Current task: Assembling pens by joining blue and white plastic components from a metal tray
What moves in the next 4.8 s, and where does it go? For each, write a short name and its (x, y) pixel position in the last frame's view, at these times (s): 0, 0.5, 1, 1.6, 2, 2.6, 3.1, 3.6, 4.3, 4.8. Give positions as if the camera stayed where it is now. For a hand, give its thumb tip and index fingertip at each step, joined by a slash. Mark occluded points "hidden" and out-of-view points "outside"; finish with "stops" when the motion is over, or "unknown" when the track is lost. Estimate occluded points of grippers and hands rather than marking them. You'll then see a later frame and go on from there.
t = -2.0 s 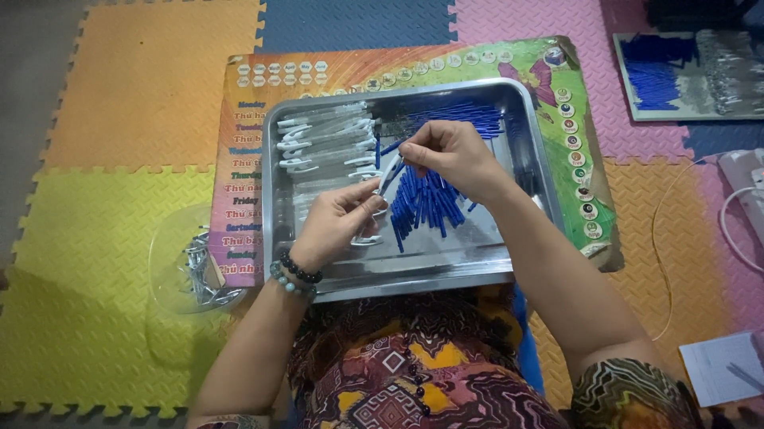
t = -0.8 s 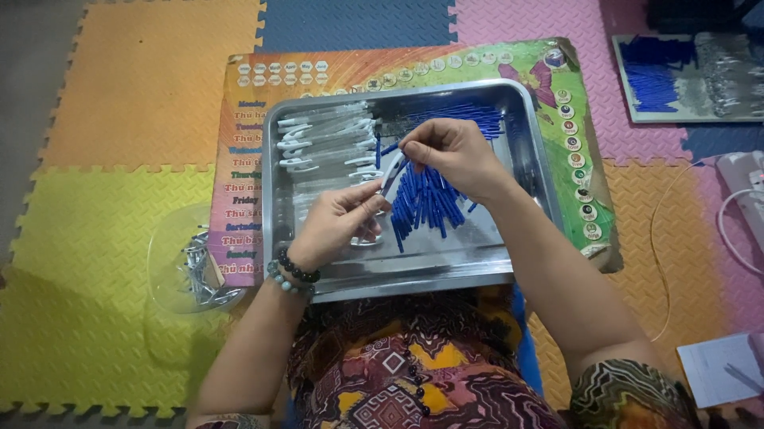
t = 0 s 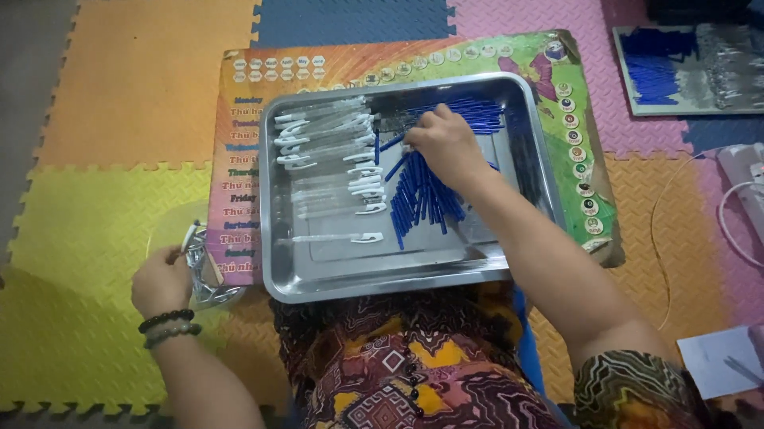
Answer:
clear pen barrel with white clip: (341, 238) (341, 238) (373, 199) (382, 192) (378, 194) (370, 197) (367, 196) (373, 198) (367, 192) (377, 199)
thin blue ink refill: hidden hidden hidden hidden hidden hidden (401, 139) (400, 156) hidden hidden
left hand: (181, 257)/(180, 252) (335, 240)/(347, 218) (374, 200)/(380, 179) (383, 186)/(389, 167) (381, 185)/(388, 167) (373, 183)/(380, 166) (370, 181)/(378, 164) (377, 190)/(386, 174) (368, 178)/(376, 160) (380, 189)/(388, 171)
right hand: (417, 139)/(410, 140) (419, 138)/(420, 135) (405, 137)/(404, 118) (403, 145)/(405, 136) (425, 136)/(422, 131) (470, 151)/(466, 151) (429, 126)/(423, 121) (413, 136)/(405, 140) (462, 143)/(456, 143) (414, 139)/(406, 128)

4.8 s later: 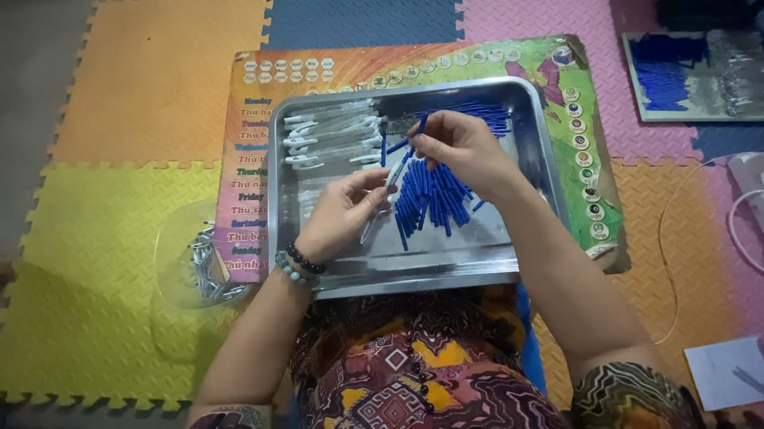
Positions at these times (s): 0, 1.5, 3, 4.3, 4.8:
clear pen barrel with white clip: (382, 200) (383, 202) (382, 209) (391, 212) (388, 222)
blue plastic pen tube: (420, 130) (405, 158) (397, 173) hidden hidden
left hand: (384, 191)/(393, 173) (384, 194)/(390, 177) (383, 187)/(392, 173) (390, 202)/(398, 186) (390, 203)/(402, 187)
right hand: (419, 142)/(412, 131) (410, 143)/(413, 141) (402, 154)/(403, 157) (408, 172)/(415, 174) (409, 176)/(408, 174)

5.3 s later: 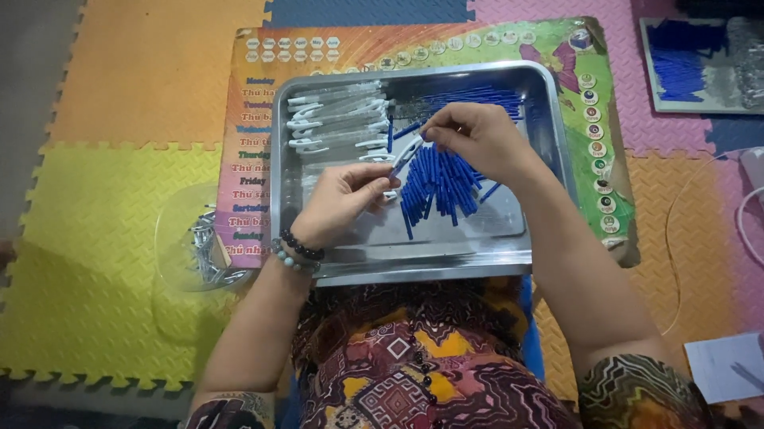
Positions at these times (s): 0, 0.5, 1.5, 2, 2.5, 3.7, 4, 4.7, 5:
clear pen barrel with white clip: (389, 174) (389, 176) (187, 224) hidden hidden hidden hidden hidden hidden
clear pen barrel with white clip: hidden hidden hidden hidden (353, 171) (385, 168) (380, 171) (376, 167) (385, 174)
thin blue ink refill: hidden hidden hidden hidden hidden hidden hidden (417, 125) (413, 141)
left hand: (385, 182)/(393, 166) (385, 182)/(394, 166) (180, 249)/(180, 238) (285, 165)/(294, 153) (341, 183)/(350, 169) (386, 182)/(391, 150) (383, 173)/(388, 148) (382, 171)/(385, 150) (382, 181)/(390, 163)
right hand: (435, 134)/(426, 135) (433, 136)/(424, 135) (428, 126)/(426, 124) (421, 131)/(430, 126) (432, 127)/(427, 119) (440, 122)/(437, 117) (470, 150)/(476, 144) (431, 119)/(428, 118) (420, 125)/(418, 126)

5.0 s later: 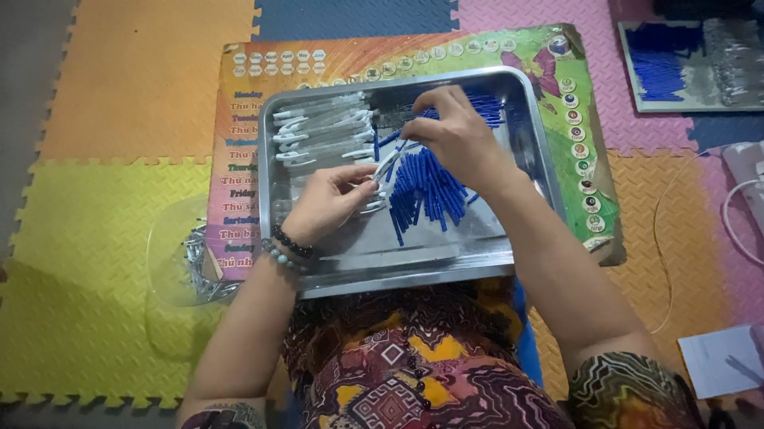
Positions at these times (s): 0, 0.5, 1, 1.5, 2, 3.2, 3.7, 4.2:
blue plastic pen tube: hidden hidden hidden (428, 141) (391, 163) (406, 139) stops
right hand: (406, 132)/(405, 133) (448, 160)/(449, 155) (447, 143)/(447, 140) (441, 153)/(440, 147) (404, 151)/(403, 149) (416, 123)/(415, 115) (408, 132)/(415, 124) (413, 128)/(410, 121)

